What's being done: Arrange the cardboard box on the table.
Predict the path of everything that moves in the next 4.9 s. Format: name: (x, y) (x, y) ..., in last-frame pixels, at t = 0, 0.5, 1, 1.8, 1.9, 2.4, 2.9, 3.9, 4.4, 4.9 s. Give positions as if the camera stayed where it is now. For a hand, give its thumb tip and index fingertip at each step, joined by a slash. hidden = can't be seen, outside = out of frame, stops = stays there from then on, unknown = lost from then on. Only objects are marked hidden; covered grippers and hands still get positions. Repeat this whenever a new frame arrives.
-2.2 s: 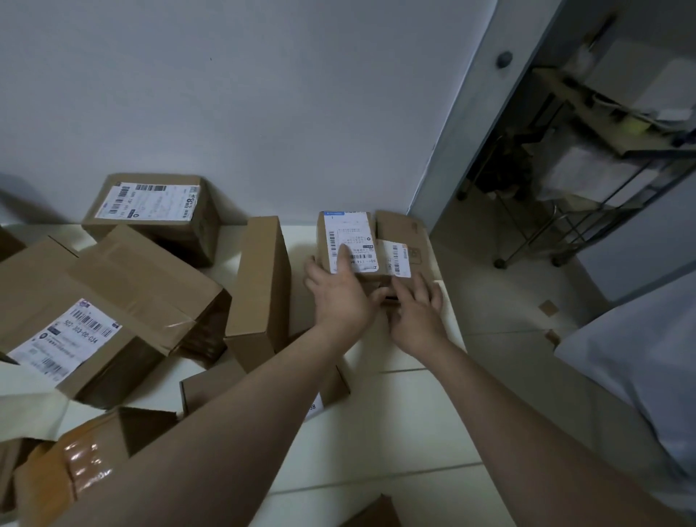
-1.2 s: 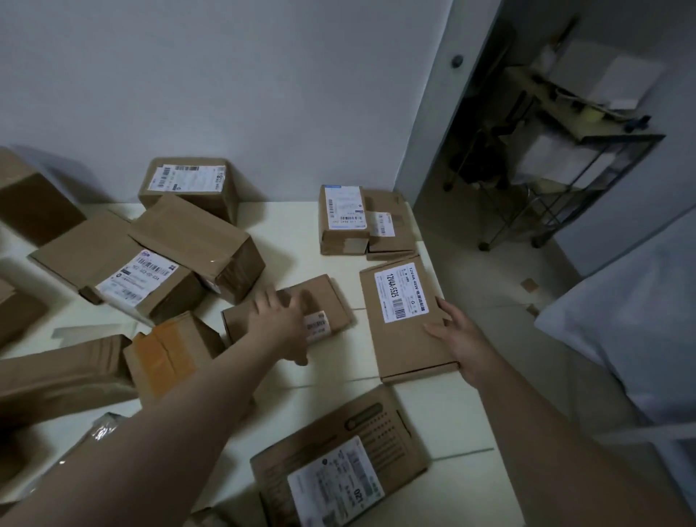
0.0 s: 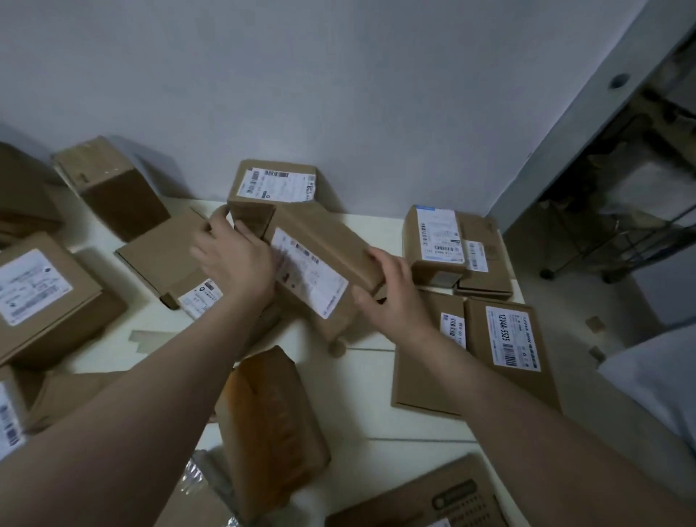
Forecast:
oblong cardboard box with large white label: (321, 266) (370, 241) (369, 238) (386, 231) stops
tall cardboard box with wide shipping label: (274, 190) (277, 198) (298, 218) (320, 218) stops
small cardboard box with wraparound label: (217, 306) (217, 306) (217, 306) (209, 301) (233, 274) (233, 254) (248, 229) (261, 217) stops
small square cardboard box with QR label: (163, 255) (163, 255) (163, 255) (183, 249) (182, 250) (186, 226) (207, 212) (198, 215) stops
cardboard box with orange tape: (270, 424) (270, 424) (270, 424) (270, 424) (270, 424) (270, 424) (270, 424) (270, 424) (283, 414) (350, 334)
oblong cardboard box with yellow-marked label: (71, 397) (71, 397) (71, 397) (71, 397) (71, 397) (71, 397) (71, 397) (71, 397) (105, 413) (242, 350)
left hand: (234, 226)/(222, 212) (279, 200)/(245, 176) (296, 211)/(266, 188) (169, 300)/(122, 251) (170, 306)/(128, 243) (162, 231)/(166, 241) (195, 227)/(161, 201) (204, 254)/(178, 230) (182, 395)/(193, 356) (232, 351)/(244, 321)
right hand: (349, 286)/(366, 244) (407, 270)/(395, 265) (386, 271)/(385, 264) (212, 348)/(250, 271) (217, 316)/(274, 263) (203, 271)/(266, 264) (231, 263)/(257, 256) (254, 265)/(258, 251) (249, 406)/(292, 320) (342, 351)/(388, 294)

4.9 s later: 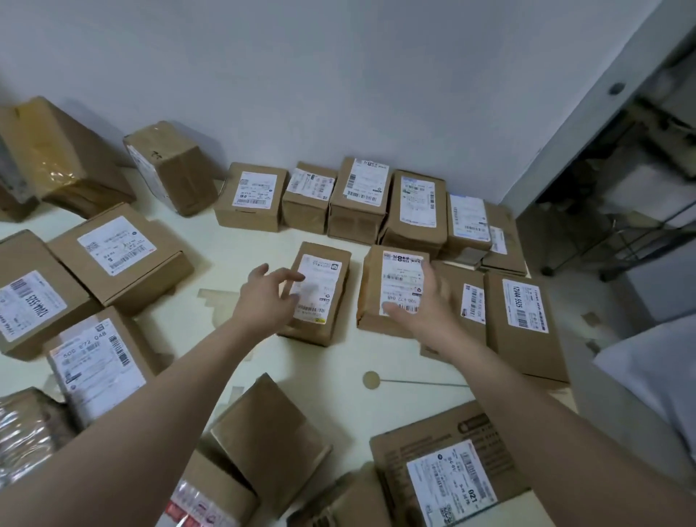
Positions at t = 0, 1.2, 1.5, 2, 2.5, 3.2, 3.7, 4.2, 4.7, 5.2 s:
flat printed cardboard box with 021 label: (448, 467) (439, 443) (482, 448) (496, 447) (472, 441) (533, 450) (560, 483) stops
large cardboard box with red-marked label: (343, 503) outside outside (451, 520) (424, 486) (482, 445) stops
small taped cardboard box with long label: (269, 438) (269, 438) (269, 438) (269, 438) (269, 438) (269, 438) (284, 438) (325, 416) (364, 424) (351, 417)
small box with red and white tape: (201, 500) (201, 500) (201, 500) (201, 500) (201, 500) (201, 500) (201, 500) (213, 500) (262, 443) (269, 442)
left hand: (296, 300)/(304, 277) outside/(412, 518) outside/(491, 514) (566, 492)/(501, 388) (481, 492)/(387, 425) (467, 470)/(439, 414) (262, 445)/(270, 387) (213, 507)/(227, 421) (253, 408)/(262, 419) (256, 399)/(266, 415)
right hand: (386, 303)/(422, 260) outside/(489, 465) outside/(557, 493) outside/(577, 491) outside/(543, 464) outside/(618, 517) (380, 476)/(382, 415) (304, 467)/(357, 424) (400, 470)/(410, 467) (342, 440)/(385, 413)

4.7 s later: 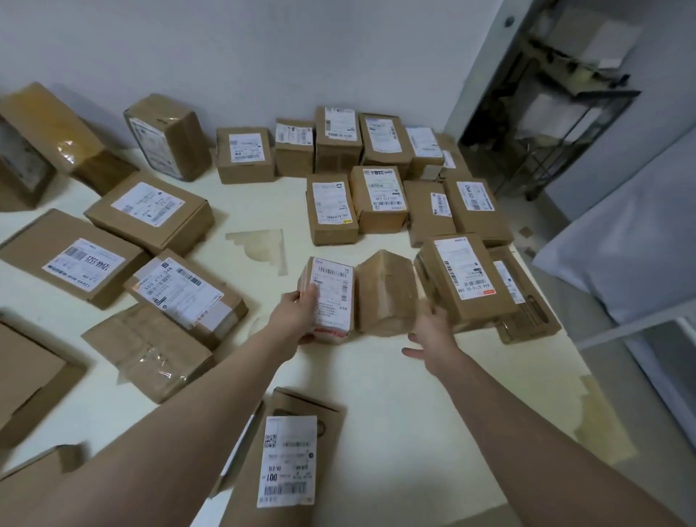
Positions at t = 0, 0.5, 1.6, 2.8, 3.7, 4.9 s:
small taped cardboard box with long label: (386, 291) (380, 282) (404, 278) (415, 263) stops
small box with red and white tape: (328, 298) (333, 293) (349, 284) (357, 274) stops
wide square cardboard box with QR label: (150, 213) (150, 213) (150, 213) (150, 213) (151, 209) (226, 213)
cardboard box with overlapping white labels: (185, 297) (185, 297) (185, 297) (185, 297) (207, 274) (287, 205)
left hand: (314, 280)/(317, 296) (312, 278)/(318, 294) (328, 270)/(335, 282) (180, 232)/(168, 217) (173, 239)/(169, 200) (110, 138)/(27, 135)
right hand: (421, 295)/(424, 304) (380, 285)/(402, 271) (410, 283)/(411, 300) (297, 274)/(310, 265) (224, 317)/(220, 249) (157, 143)/(177, 104)

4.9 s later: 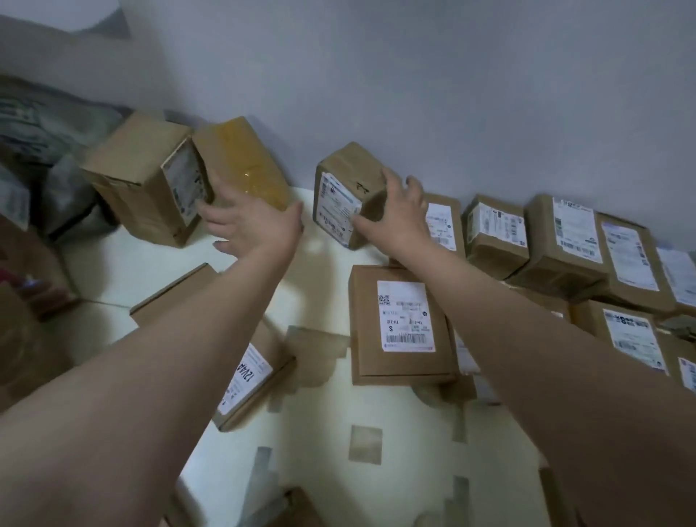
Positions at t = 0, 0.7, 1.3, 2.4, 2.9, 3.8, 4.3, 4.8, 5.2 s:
taped cardboard box with blue-striped label: (350, 193) (363, 208) (376, 213) stops
cardboard box with yellow tape: (245, 168) (258, 214) (293, 208) (303, 204) (304, 209) stops
deep cardboard box with white label: (150, 177) (150, 177) (139, 169) (220, 206) stops
flat cardboard box with 12V4A label: (223, 348) (223, 348) (223, 348) (223, 348) (231, 364) (313, 335) stops
left hand: (299, 199)/(212, 180) (305, 233)/(262, 200) (198, 166)/(109, 145) (197, 179)/(156, 148) (211, 236)/(175, 204) (286, 446)/(274, 441) outside outside outside
right hand: (350, 216)/(386, 168) (331, 234)/(343, 196) (306, 224)/(288, 205) (258, 274)/(274, 246) (188, 391)/(236, 298) outside/(323, 502) outside outside outside

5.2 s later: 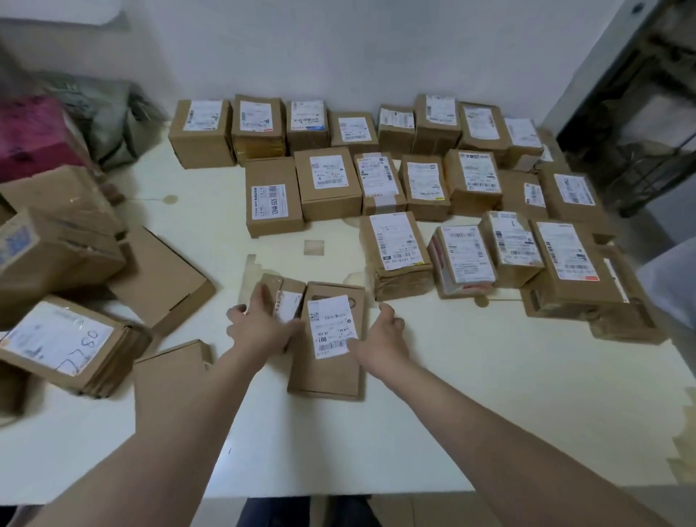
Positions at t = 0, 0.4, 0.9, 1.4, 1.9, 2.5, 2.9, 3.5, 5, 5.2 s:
narrow taped cardboard box: (278, 306) (270, 277) (304, 256) (317, 251) stops
flat cardboard box with skewed 001 label: (329, 339) (330, 309) (347, 264) (356, 254) stops
cardboard box with blue Chinese lettering: (54, 261) (54, 261) (54, 261) (54, 261) (54, 261) (56, 257) (182, 221) (181, 209) (193, 191) (199, 191)
flat cardboard box with 12V4A label: (161, 280) (161, 280) (161, 280) (161, 280) (161, 280) (194, 278) (260, 292) (245, 275) (258, 270) (262, 269)
left hand: (299, 319)/(257, 288) (282, 295)/(268, 271) (292, 266)/(294, 255) (302, 258)/(282, 244) (80, 245)/(10, 175) (82, 253)/(84, 211) (123, 244)/(156, 210) (187, 246)/(162, 209) (175, 228)/(159, 200) (161, 229)/(155, 204)
right hand: (345, 338)/(380, 304) (289, 347)/(343, 299) (323, 293)/(345, 272) (351, 286)/(361, 269) (227, 287)/(233, 266) (162, 314)/(206, 265) (226, 319)/(273, 275) (216, 307)/(257, 267) (251, 280)/(271, 261) (216, 273)/(233, 255)

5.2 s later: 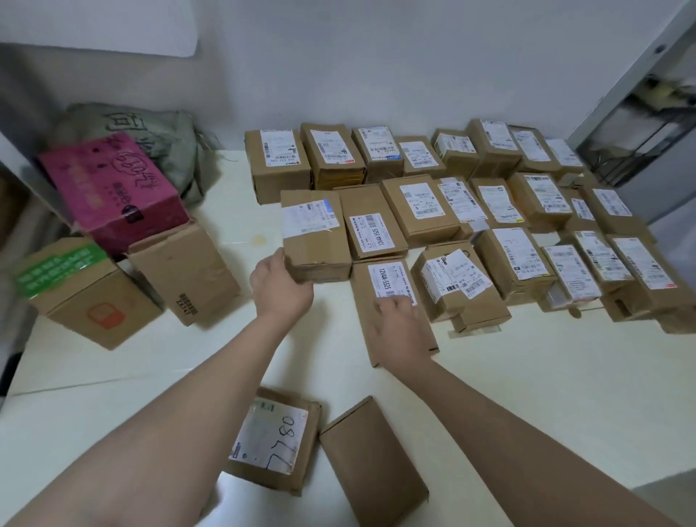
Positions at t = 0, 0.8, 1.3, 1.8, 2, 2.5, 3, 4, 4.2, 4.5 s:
cardboard box with green tape and red logo: (85, 292) (85, 291) (125, 319) (127, 327) (123, 323) (175, 307) (240, 301) (341, 310) (346, 306) (346, 306)
small worn cardboard box with blue-marked label: (185, 272) (196, 292) (213, 300) (226, 314) (245, 305) (237, 232) stops
left hand: (305, 281)/(284, 254) (93, 285)/outside (119, 347)/(88, 302) (163, 364)/(91, 333) (156, 359)/(83, 332) (120, 327)/(146, 322) (176, 291)/(218, 311) (228, 269)/(182, 276) (113, 207)/(68, 248) (116, 207)/(109, 215)
right hand: (374, 322)/(378, 300) (190, 274)/(210, 288) (170, 334)/(232, 263) (205, 361)/(247, 303) (216, 346)/(259, 309) (220, 274)/(237, 275) (271, 280)/(249, 294) (299, 281)/(301, 258) (225, 243)/(225, 220) (142, 195)/(177, 193)

